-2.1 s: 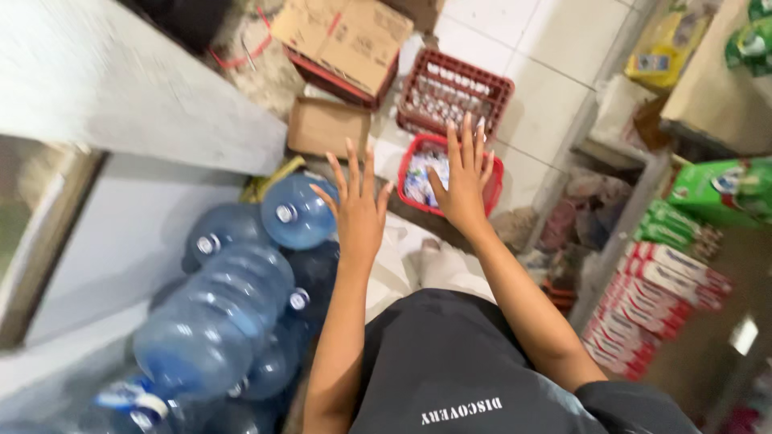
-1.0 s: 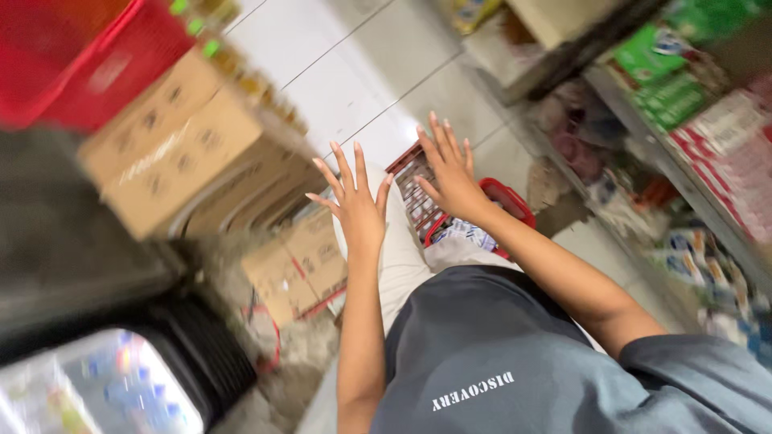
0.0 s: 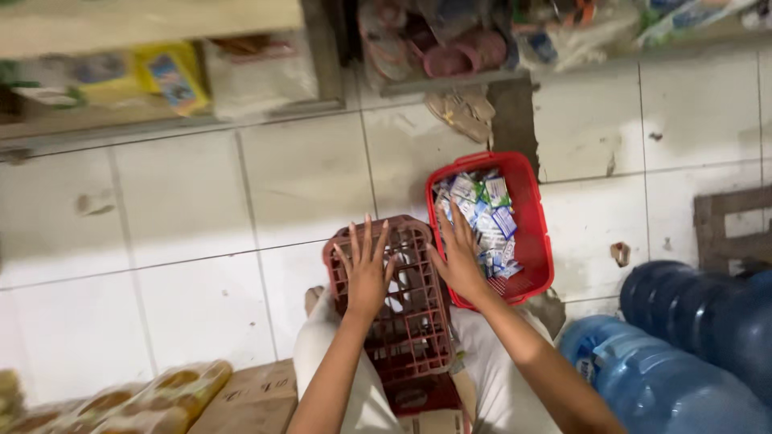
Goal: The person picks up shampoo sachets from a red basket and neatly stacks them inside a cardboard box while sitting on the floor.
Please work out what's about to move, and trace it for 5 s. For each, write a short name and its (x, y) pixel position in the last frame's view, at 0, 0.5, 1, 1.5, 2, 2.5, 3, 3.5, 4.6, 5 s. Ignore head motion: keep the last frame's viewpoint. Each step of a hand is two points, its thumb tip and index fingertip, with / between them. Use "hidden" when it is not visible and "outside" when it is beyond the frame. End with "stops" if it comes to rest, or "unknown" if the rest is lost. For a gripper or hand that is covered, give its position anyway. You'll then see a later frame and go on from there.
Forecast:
open cardboard box: outside outside outside outside (531, 405) outside outside (410, 356) (384, 256) (384, 256)
left hand: (397, 257)/(386, 223) (415, 228)/(407, 201) (474, 292)/(477, 265) (545, 366)/(584, 352) (509, 362)/(543, 341) (541, 372)/(570, 372) (582, 366)/(612, 365) (342, 305)/(330, 297) (437, 256)/(437, 228) (443, 248)/(443, 220)
right hand: (429, 248)/(443, 206) (414, 230)/(428, 186) (503, 261)/(550, 248) (565, 385)/(596, 378) (535, 391)/(533, 381) (573, 409)/(576, 403) (622, 407)/(625, 401) (461, 299)/(509, 288) (475, 252)/(491, 228) (474, 255)/(487, 237)

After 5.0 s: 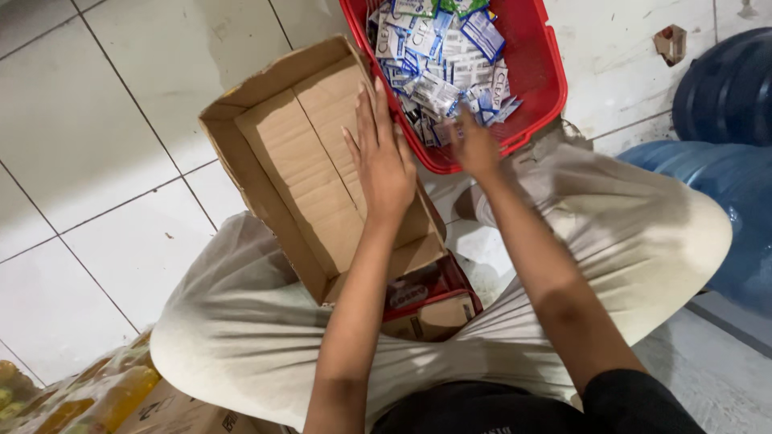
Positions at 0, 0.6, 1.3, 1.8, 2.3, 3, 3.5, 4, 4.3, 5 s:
thick stack of Clear shampoo sachets: hidden hidden hidden hidden (474, 104) (455, 148) (523, 99) (539, 98) (453, 167) (374, 151)
left hand: (396, 133)/(378, 88) (395, 139)/(375, 94) (402, 125)/(382, 84) (405, 129)/(384, 85) (400, 130)/(378, 84) (398, 139)/(426, 110) (470, 103)/(465, 90) (458, 110)/(452, 90) (407, 167)/(432, 131) (367, 157)/(356, 121)
right hand: (448, 127)/(460, 95) (463, 185)/(465, 154) (428, 111)/(402, 94) (429, 110)/(413, 94) (482, 107)/(484, 93) (500, 177)/(483, 166) (558, 118)/(552, 99) (574, 113)/(582, 92) (476, 196)/(468, 180) (393, 203)/(388, 181)

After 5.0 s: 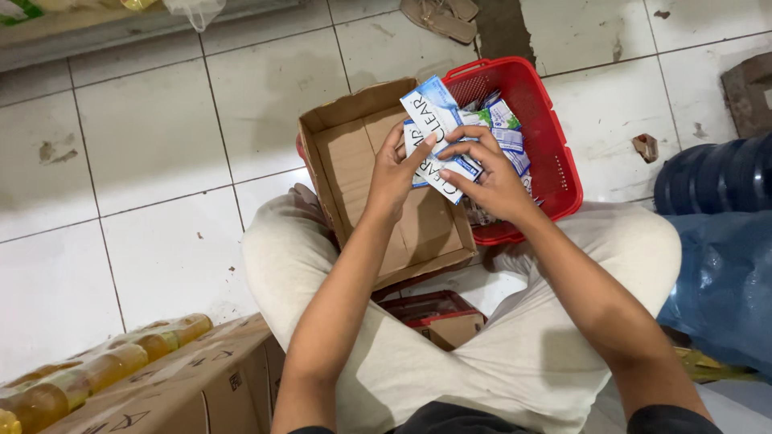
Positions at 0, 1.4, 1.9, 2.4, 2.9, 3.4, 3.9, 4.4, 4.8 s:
thick stack of Clear shampoo sachets: (437, 136) (439, 135) (513, 110) (464, 133) (443, 162) (430, 164) (438, 189) (438, 168) (421, 169)
left hand: (432, 138)/(425, 117) (417, 123)/(392, 91) (412, 126)/(411, 108) (386, 103)/(431, 95) (436, 126)/(431, 77) (440, 143)/(456, 145) (455, 179)/(459, 179) (451, 146)/(460, 146) (435, 145)/(445, 147)
right hand: (443, 178)/(443, 159) (462, 145)/(459, 126) (516, 119)/(513, 102) (478, 135)/(466, 118) (451, 163)/(443, 137) (434, 171)/(458, 115) (432, 230)/(458, 135) (461, 165)/(479, 142) (476, 165)/(476, 161)

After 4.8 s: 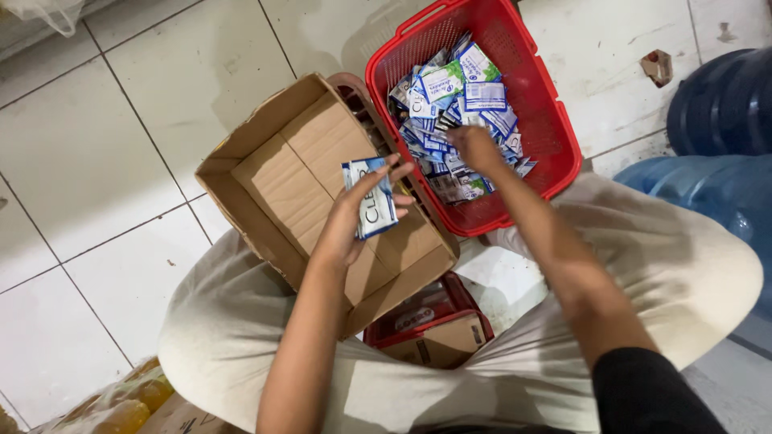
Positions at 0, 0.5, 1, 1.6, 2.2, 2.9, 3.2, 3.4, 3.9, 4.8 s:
thick stack of Clear shampoo sachets: (370, 197) (381, 189) (365, 182) (364, 181) (387, 225) (371, 186) (372, 186) (374, 189) (352, 185) (352, 172)
left hand: (378, 168)/(396, 156) (359, 155)/(401, 146) (358, 148)/(369, 133) (342, 149)/(389, 143) (404, 206)/(410, 189) (382, 165)/(394, 155) (380, 165)/(396, 157) (381, 165)/(394, 155) (350, 157)/(377, 150) (355, 159)/(371, 139)
right hand: (449, 137)/(448, 132) (413, 217)/(403, 199) (433, 164)/(424, 122) (475, 96)/(465, 92) (383, 275)/(390, 170) (451, 147)/(455, 122) (455, 151)/(452, 138) (477, 126)/(475, 131) (372, 232)/(363, 193) (438, 110)/(430, 101)

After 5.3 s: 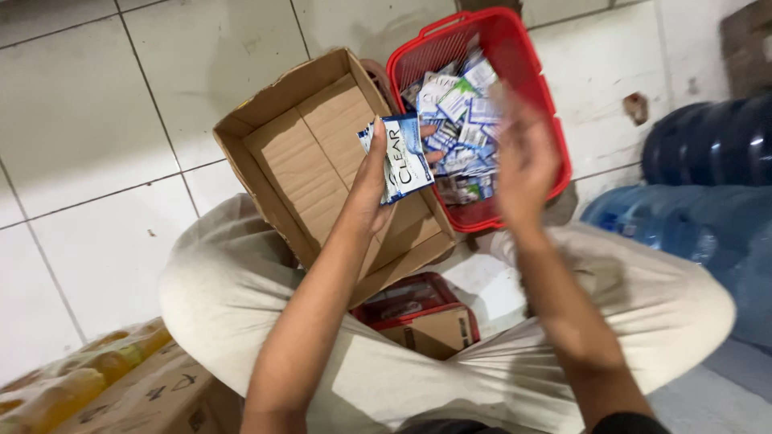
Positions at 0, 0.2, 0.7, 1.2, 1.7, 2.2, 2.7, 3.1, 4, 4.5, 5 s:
open cardboard box: (334, 175) (334, 175) (334, 175) (361, 159) (372, 155) (387, 167) (379, 162) stops
thick stack of Clear shampoo sachets: (398, 157) (405, 168) (401, 180) (304, 174) (281, 192) (310, 199) (372, 213) (377, 210) (380, 236) (352, 146) (320, 96)
left hand: (379, 125)/(420, 121) (417, 151)/(429, 144) (412, 162)/(425, 152) (304, 151)/(314, 145) (274, 170)/(278, 164) (305, 178)/(320, 163) (357, 186)/(390, 171) (355, 177)/(394, 163) (400, 252)/(379, 166) (315, 167)/(268, 137) (306, 187)/(286, 143)
right hand: (496, 127)/(503, 104) (407, 233)/(416, 178) (397, 230)/(421, 118) (441, 171)/(455, 111) (443, 159)/(445, 118) (437, 175)/(441, 123) (381, 266)/(375, 148) (382, 259)/(380, 144) (406, 249)/(373, 218) (361, 156)/(355, 132) (322, 110)/(346, 76)

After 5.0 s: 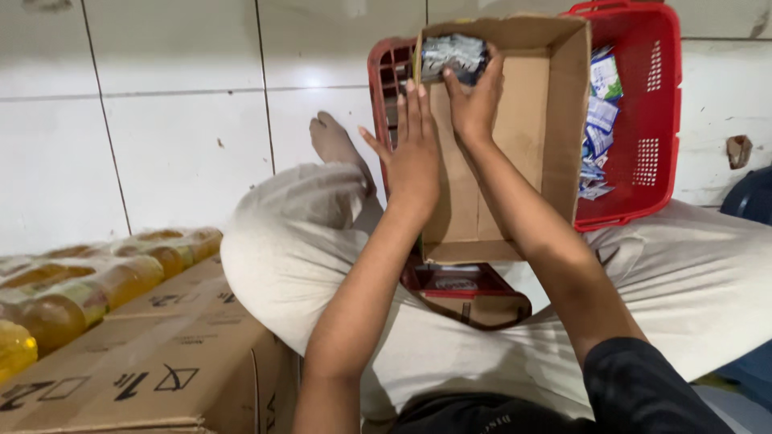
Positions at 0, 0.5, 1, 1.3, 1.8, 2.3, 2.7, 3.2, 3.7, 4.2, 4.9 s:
open cardboard box: (499, 139) (499, 139) (499, 139) (499, 139) (484, 137) (479, 132) stops
small bunch of Clear shampoo sachets: hidden hidden hidden hidden (551, 92) (551, 92) (551, 92) (549, 100) (625, 124) (531, 139) (537, 122)
left hand: (415, 143)/(418, 92) (421, 146)/(419, 94) (439, 154)/(428, 91) (442, 158)/(427, 95) (413, 128)/(411, 76) (581, 173)/(596, 124) (573, 172)/(582, 121) (577, 170)/(586, 118) (586, 130)/(589, 95) (551, 110)/(550, 114) (560, 88)/(557, 85)
right hand: (448, 73)/(488, 46) (441, 76)/(480, 52) (440, 82)/(454, 47) (464, 92)/(486, 47) (553, 198)/(563, 167) (576, 165)/(583, 150) (544, 107)/(560, 81) (544, 114)/(560, 102) (640, 124)/(639, 109) (535, 173)/(550, 133) (530, 91)/(563, 68)

